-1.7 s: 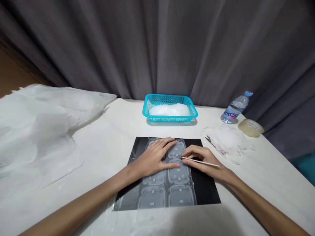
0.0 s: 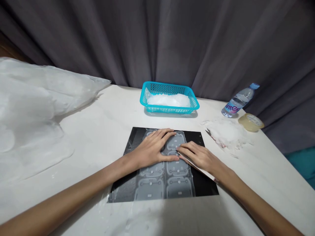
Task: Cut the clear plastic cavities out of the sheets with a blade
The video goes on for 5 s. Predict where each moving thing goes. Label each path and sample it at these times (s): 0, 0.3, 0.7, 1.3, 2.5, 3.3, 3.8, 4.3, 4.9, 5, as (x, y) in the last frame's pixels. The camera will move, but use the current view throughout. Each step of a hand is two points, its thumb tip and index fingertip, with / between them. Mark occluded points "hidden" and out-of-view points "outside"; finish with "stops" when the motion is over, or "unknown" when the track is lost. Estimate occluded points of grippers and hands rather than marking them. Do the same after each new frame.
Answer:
white craft knife: (198, 168) (201, 169) (209, 135) (197, 145) (194, 148) (199, 146) (204, 143) (204, 142) (207, 137) (207, 138)
clear plastic cavity piece: (175, 142) (174, 141) (176, 129) (167, 133) (160, 134) (167, 140) (170, 142) (171, 144) (177, 142) (177, 143)
left hand: (179, 160)/(177, 134) (179, 160)/(175, 126) (178, 152)/(169, 117) (174, 132)/(169, 130) (166, 124)/(162, 127) (176, 131)/(168, 131) (176, 131)/(170, 137) (177, 134)/(171, 139) (179, 140)/(173, 142) (179, 140)/(172, 144)
right hand: (182, 157)/(176, 152) (184, 146)/(177, 142) (188, 127)/(182, 127) (182, 138)/(178, 135) (183, 139)/(182, 144) (178, 141)/(178, 140) (180, 138)/(181, 141) (181, 139)/(180, 141) (184, 138)/(185, 141) (184, 137)/(186, 141)

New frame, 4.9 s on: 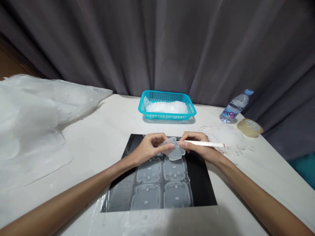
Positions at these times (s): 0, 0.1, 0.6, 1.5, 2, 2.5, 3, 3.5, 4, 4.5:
white craft knife: (203, 144) (203, 144) (206, 145) (178, 146) (174, 160) (173, 164) (171, 168) (173, 173) (185, 139) (182, 149)
clear plastic cavity piece: (153, 150) (153, 150) (153, 150) (153, 150) (153, 150) (153, 150) (153, 150) (153, 150) (161, 135) (143, 150)
left hand: (175, 146)/(170, 149) (175, 147)/(169, 151) (176, 148)/(169, 152) (154, 165)/(153, 140) (155, 167)/(154, 143) (155, 167)/(154, 143) (155, 166)/(154, 143) (155, 167)/(154, 144) (155, 167)/(148, 131) (149, 146)/(149, 148)
right hand: (180, 144)/(182, 147) (180, 143)/(183, 148) (181, 146)/(182, 149) (164, 141)/(159, 139) (157, 162)/(156, 163) (157, 163)/(155, 163) (155, 163)/(154, 165) (156, 164)/(151, 161) (167, 130)/(163, 129) (166, 139)/(162, 141)

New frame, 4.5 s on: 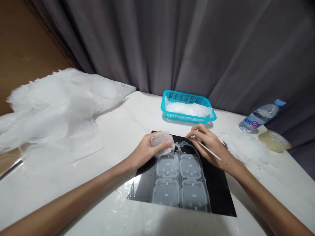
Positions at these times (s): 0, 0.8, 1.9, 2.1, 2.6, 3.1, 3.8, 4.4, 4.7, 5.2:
white craft knife: (207, 149) (187, 157) (180, 168) (183, 154) (190, 160) (197, 151) (203, 150) (205, 134) (204, 97) (216, 155)
clear molded plastic sheet: (180, 177) (178, 174) (179, 176) (178, 174) (177, 175) (177, 175) (177, 175) (177, 175) (177, 175) (172, 174)
clear plastic cavity piece: (163, 144) (151, 135) (154, 138) (156, 140) (166, 154) (170, 156) (177, 158) (189, 147) (201, 94) hidden
clear plastic cavity piece: (190, 166) (190, 166) (190, 166) (190, 166) (190, 166) (190, 166) (190, 166) (190, 166) (190, 166) (186, 155)
clear plastic cavity piece: (167, 165) (167, 165) (167, 165) (167, 165) (167, 165) (167, 165) (167, 165) (167, 165) (167, 165) (162, 151)
left hand: (174, 142)/(171, 144) (154, 122)/(146, 126) (155, 127)/(155, 132) (160, 127)/(159, 134) (173, 142)/(171, 149) (172, 143)/(170, 148) (175, 155)/(175, 157) (183, 192)/(185, 154) (177, 188)/(185, 152) (178, 167)/(186, 152)
right hand: (190, 138)/(185, 138) (183, 143)/(179, 144) (175, 151)/(174, 156) (181, 141)/(179, 141) (173, 157)/(176, 154) (178, 149)/(179, 157) (184, 151)/(186, 157) (194, 132)/(195, 138) (205, 93)/(204, 97) (214, 141)/(194, 151)

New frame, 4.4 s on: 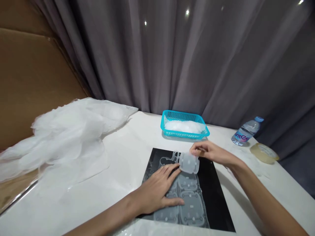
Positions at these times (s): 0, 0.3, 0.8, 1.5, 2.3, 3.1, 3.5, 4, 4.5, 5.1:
white craft knife: (201, 150) (198, 117) (212, 168) (212, 185) (215, 190) (212, 188) (212, 192) (213, 194) (213, 195) (222, 163)
clear molded plastic sheet: (179, 193) (179, 193) (175, 189) (179, 186) (179, 186) (179, 186) (179, 186) (179, 186) (179, 186) (179, 190)
clear plastic cavity piece: (189, 163) (196, 115) hidden hidden hidden hidden hidden hidden hidden hidden
clear plastic cavity piece: (188, 182) (188, 182) (186, 170) (189, 167) (189, 167) (189, 167) (189, 167) (189, 167) (189, 167) (198, 154)
clear plastic cavity piece: (172, 184) (172, 184) (166, 167) (170, 162) stops
left hand: (185, 207)/(185, 169) (180, 203)/(186, 167) (180, 181)/(186, 167) (187, 186)/(188, 168) (188, 184)/(188, 171) (188, 184)/(189, 166) (188, 185)/(188, 172) (188, 185)/(188, 167) (189, 185)/(188, 168) (188, 184)/(184, 155)
right hand: (192, 148)/(193, 154) (199, 114)/(199, 117) (208, 156)/(193, 165) (195, 184)/(193, 183) (198, 183)/(194, 181) (196, 184)/(193, 182) (196, 184)/(193, 183) (196, 186)/(193, 184) (195, 185)/(192, 183) (208, 152)/(204, 152)

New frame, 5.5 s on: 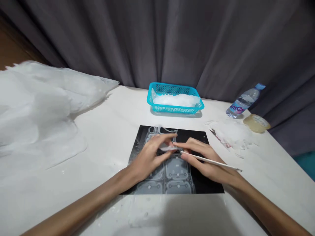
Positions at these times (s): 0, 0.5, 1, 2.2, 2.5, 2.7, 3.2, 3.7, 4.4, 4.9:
white craft knife: (209, 161) (205, 167) stops
clear plastic cavity piece: (168, 146) (166, 143) (167, 144) (162, 142) (163, 142) (164, 142) (163, 149) (170, 145) (171, 149) (171, 150)
left hand: (174, 151)/(175, 136) (171, 142)/(169, 143) (174, 142)/(172, 143) (171, 142)/(162, 136) (171, 142)/(163, 137) (173, 149)/(164, 139) (172, 150)/(169, 149) (168, 146)/(172, 145) (169, 150)/(173, 150) (170, 152)/(171, 150)
right hand: (186, 151)/(176, 142) (197, 143)/(187, 132) (180, 146)/(174, 144) (173, 146)/(170, 140) (173, 146)/(170, 142) (175, 143)/(171, 141) (184, 131)/(182, 129) (179, 147)/(175, 143) (180, 150)/(177, 145) (178, 151)/(175, 145)

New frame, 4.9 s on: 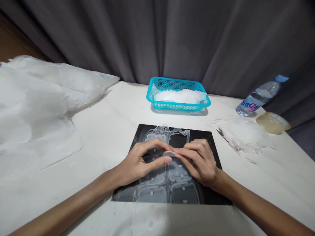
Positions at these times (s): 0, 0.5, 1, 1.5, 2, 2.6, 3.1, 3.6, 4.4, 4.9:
white craft knife: (210, 176) (210, 176) (210, 176) (210, 176) (186, 150) (178, 162) (177, 164) (177, 177) (185, 183) (193, 136)
clear plastic cavity piece: (170, 155) (179, 137) hidden hidden hidden hidden hidden hidden hidden hidden
clear plastic cavity piece: (157, 140) (157, 140) (157, 140) (157, 140) (157, 140) (157, 140) (157, 140) (157, 140) (157, 140) (162, 135)
left hand: (169, 157)/(171, 154) (162, 146)/(163, 142) (155, 164)/(159, 143) (154, 168)/(161, 140) (155, 172)/(161, 136) (158, 169)/(160, 137) (158, 170)/(161, 138) (159, 169)/(161, 138) (159, 169)/(162, 135) (159, 169)/(155, 122)
right hand: (179, 156)/(174, 150) (188, 128)/(185, 128) (183, 108)/(184, 108) (208, 157)/(197, 145) (163, 142)/(163, 150) (158, 162)/(157, 162) (158, 163)/(156, 163) (159, 166)/(154, 166) (161, 164)/(150, 160) (175, 126)/(171, 127)

